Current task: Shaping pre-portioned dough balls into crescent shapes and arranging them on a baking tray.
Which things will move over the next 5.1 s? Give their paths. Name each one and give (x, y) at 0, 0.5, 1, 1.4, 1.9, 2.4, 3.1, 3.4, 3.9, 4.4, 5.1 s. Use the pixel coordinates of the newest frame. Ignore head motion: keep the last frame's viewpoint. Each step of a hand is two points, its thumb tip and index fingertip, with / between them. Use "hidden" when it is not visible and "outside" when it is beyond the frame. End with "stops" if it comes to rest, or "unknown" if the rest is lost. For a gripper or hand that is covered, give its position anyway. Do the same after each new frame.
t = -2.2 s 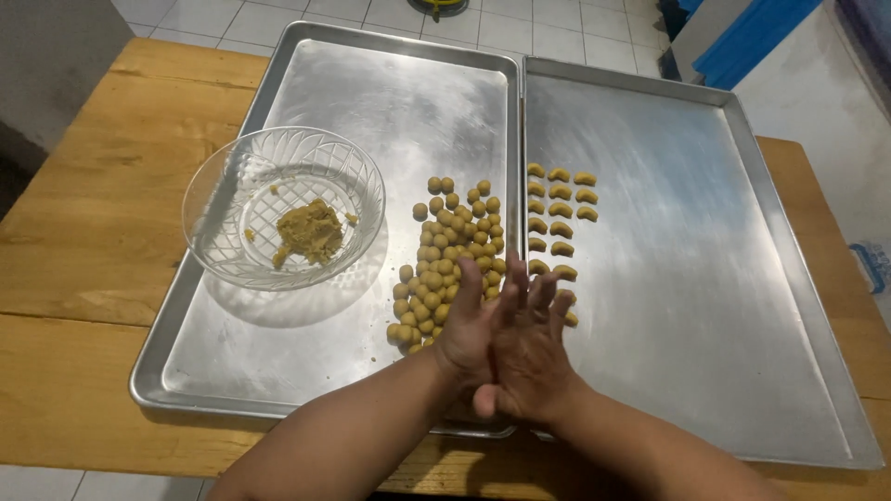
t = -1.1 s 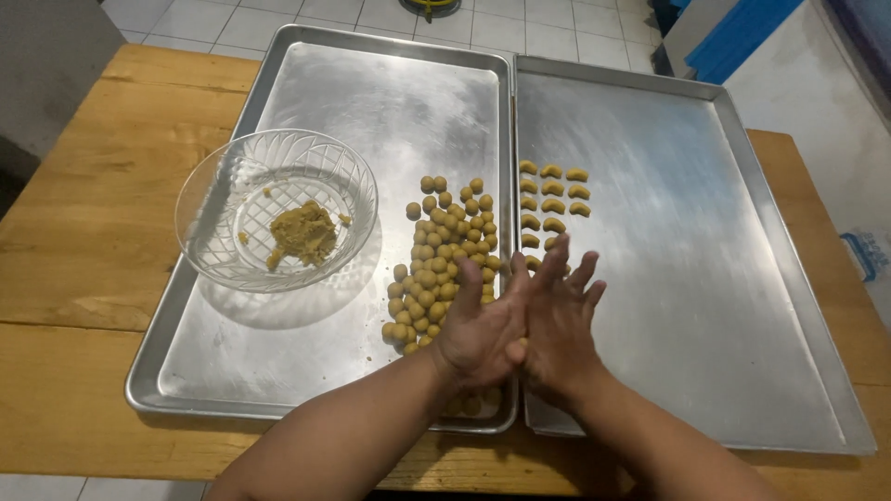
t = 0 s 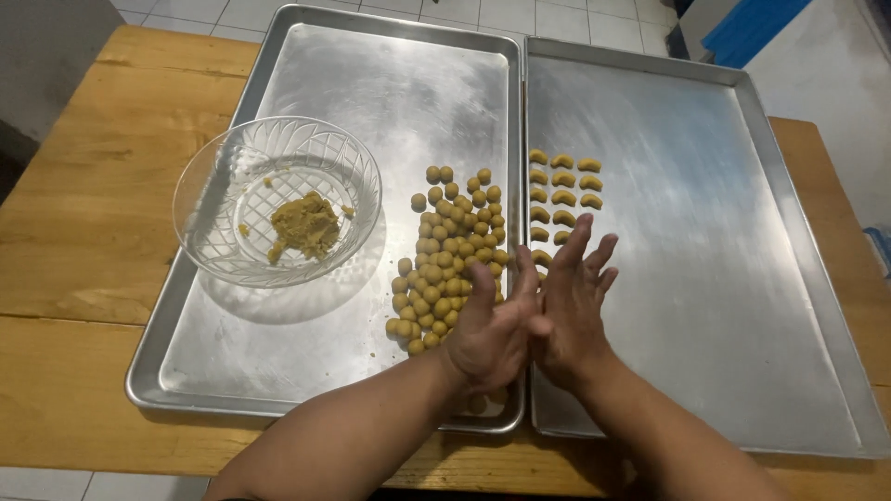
yellow dough piece: hidden hidden hidden hidden hidden hidden hidden (511, 319) (519, 323) (528, 319) (578, 299)
left hand: (463, 266)/(542, 245) (460, 261)/(541, 240) (462, 274)/(525, 240) (464, 268)/(522, 236) (475, 274)/(528, 235) (481, 272)/(547, 230) (481, 271)/(557, 251) (444, 252)/(532, 235) (486, 266)/(519, 230) (514, 277)/(519, 238) (524, 283)/(545, 255)
right hand: (542, 324)/(585, 229) (531, 344)/(576, 236) (500, 381)/(540, 245) (466, 429)/(515, 285) (496, 404)/(537, 284) (485, 389)/(537, 261) (517, 314)/(585, 224) (547, 305)/(605, 221) (520, 336)/(520, 308) (525, 329)/(526, 309) (582, 307)/(580, 286)

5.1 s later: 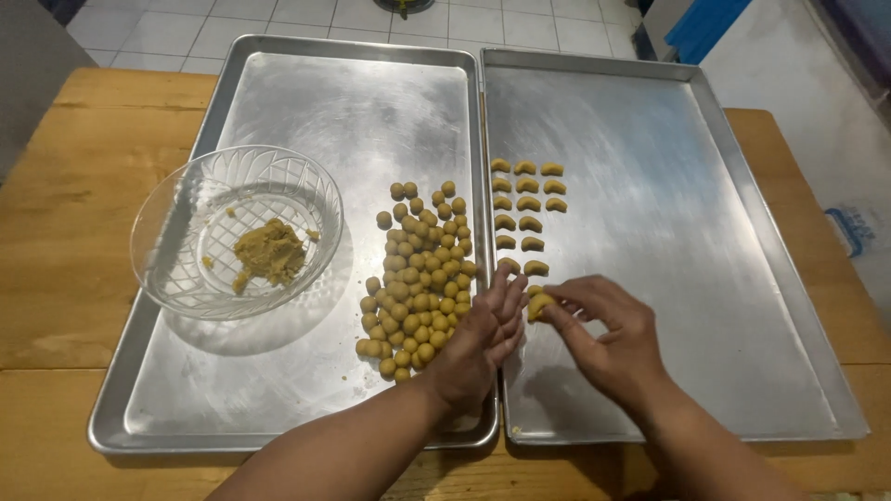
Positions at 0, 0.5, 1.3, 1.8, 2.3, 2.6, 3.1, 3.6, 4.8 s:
yellow dough piece: (539, 305) (567, 223) (558, 225) stops
yellow dough piece: hidden hidden hidden hidden hidden hidden (467, 252) (417, 271) hidden
left hand: (479, 294)/(507, 262) (533, 313)/(516, 290) (532, 326)/(525, 300) (452, 264)/(453, 238) (377, 222)/(382, 209) (361, 217)/(367, 206) (335, 198)/(389, 185) (321, 225)/(426, 205) (450, 261)/(550, 232)
right hand: (543, 312)/(540, 292) (568, 225)/(572, 220) (560, 234)/(566, 224) (554, 238)/(565, 215) (473, 276)/(464, 255) (453, 262)/(431, 246) (463, 259)/(465, 239) (419, 270)/(412, 252) (459, 396)/(503, 248)

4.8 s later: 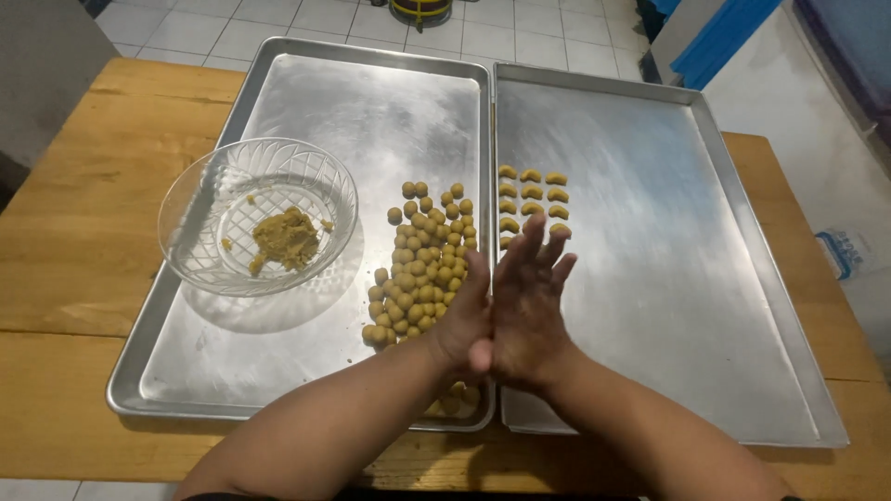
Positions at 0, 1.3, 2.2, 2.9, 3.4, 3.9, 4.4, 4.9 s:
yellow dough piece: hidden hidden hidden hidden (499, 281) (507, 285) (513, 293) (576, 239)
left hand: (464, 247)/(558, 227) (457, 243)/(525, 223) (465, 255)/(507, 233) (475, 225)/(546, 215) (430, 230)/(506, 225) (473, 235)/(491, 204) (504, 260)/(492, 229) (451, 241)/(451, 221)
right hand: (463, 375)/(513, 240) (517, 287)/(578, 205) (533, 276)/(576, 203) (492, 316)/(526, 229) (497, 306)/(510, 256) (502, 298)/(501, 283) (505, 294)/(500, 285) (575, 246)/(578, 238)

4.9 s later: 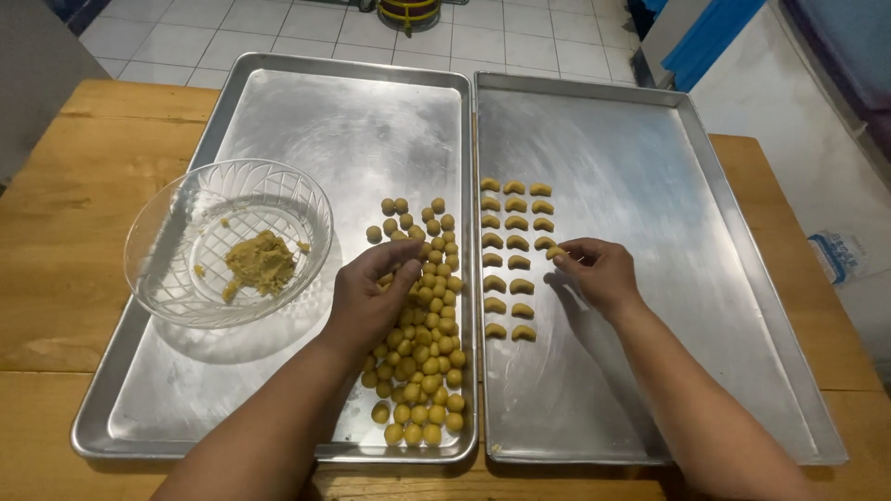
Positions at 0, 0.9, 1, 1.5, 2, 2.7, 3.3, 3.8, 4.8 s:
yellow dough piece: (401, 206) (401, 206) (401, 206) (401, 206) (394, 206) (426, 250) (463, 303) (421, 316) hidden
left hand: (419, 264)/(420, 243) (411, 261)/(408, 237) (399, 255)/(396, 233) (358, 236)/(360, 217) (372, 247)/(372, 228) (435, 306)/(446, 285) (430, 306)/(435, 285) (373, 253)/(438, 265) (409, 250)/(489, 231)
right hand: (555, 258)/(559, 249) (553, 268)/(562, 250) (538, 267)/(543, 246) (426, 227)/(412, 212) (400, 204)/(388, 199) (430, 297)/(423, 299) (461, 313)/(452, 296) (427, 309)/(421, 297) (471, 322)/(524, 217)

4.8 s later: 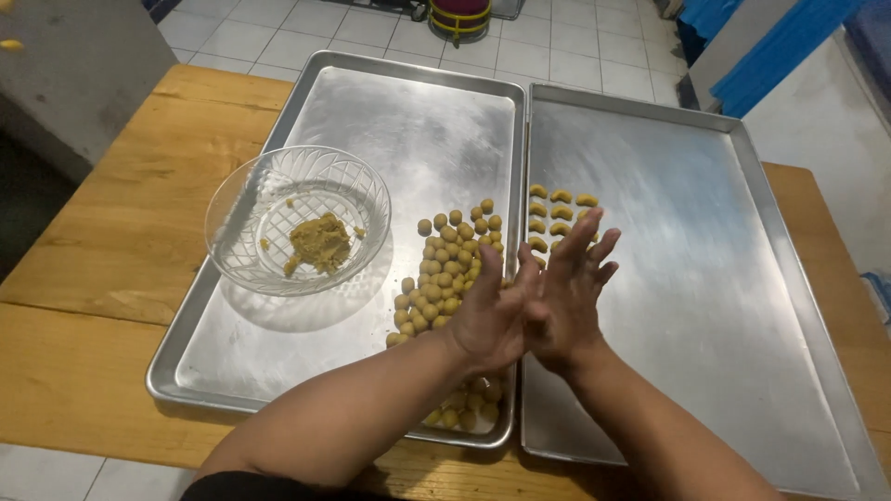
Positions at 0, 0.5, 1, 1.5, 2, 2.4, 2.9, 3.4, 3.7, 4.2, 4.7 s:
yellow dough piece: hidden hidden hidden hidden hidden hidden (515, 314) (517, 315) (526, 327) (547, 337) (596, 289)
left hand: (474, 241)/(546, 232) (476, 262)/(546, 249) (471, 269)/(536, 251) (474, 273)/(529, 248) (484, 271)/(533, 241) (472, 265)/(524, 249) (471, 254)/(554, 255) (462, 253)/(526, 246) (495, 262)/(523, 240) (538, 301)/(529, 270) (537, 294)/(526, 277)
right hand: (524, 316)/(582, 221) (530, 307)/(586, 223) (530, 309)/(588, 225) (522, 310)/(582, 228) (519, 311)/(576, 235) (539, 288)/(590, 223) (520, 307)/(577, 224) (516, 340)/(522, 301) (525, 346)/(523, 321) (538, 348)/(536, 331) (596, 295)/(602, 286)

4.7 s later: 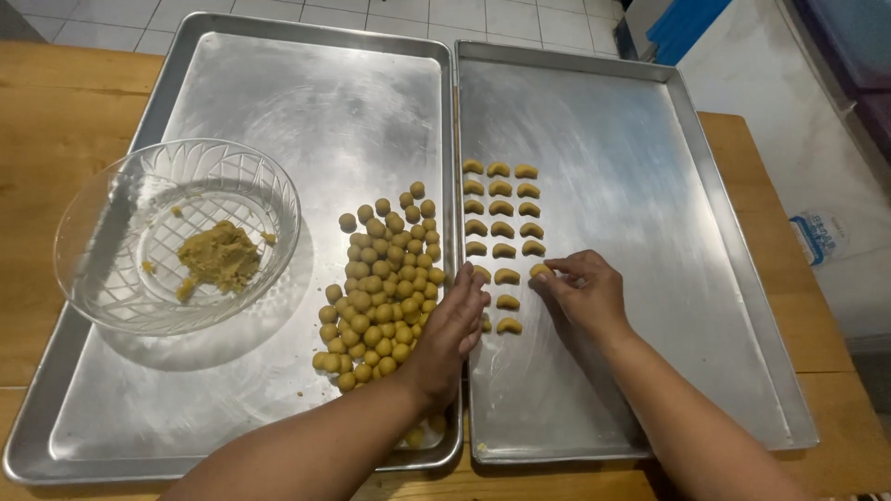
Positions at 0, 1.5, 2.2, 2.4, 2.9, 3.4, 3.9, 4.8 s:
yellow dough piece: (540, 270) (537, 272) (522, 287) stops
left hand: (473, 292)/(464, 267) (458, 278)/(456, 256) (336, 225)/(347, 205) (343, 224)/(354, 206) (358, 245)/(424, 242) (336, 262)/(401, 247) (328, 266)/(459, 227) (334, 298)/(436, 237)
right hand: (542, 275)/(548, 264) (537, 281)/(547, 263) (439, 294)/(416, 270) (432, 298)/(390, 261) (391, 340)/(394, 309) (380, 401)/(388, 275) (405, 378)/(435, 243) (419, 336)/(477, 224)

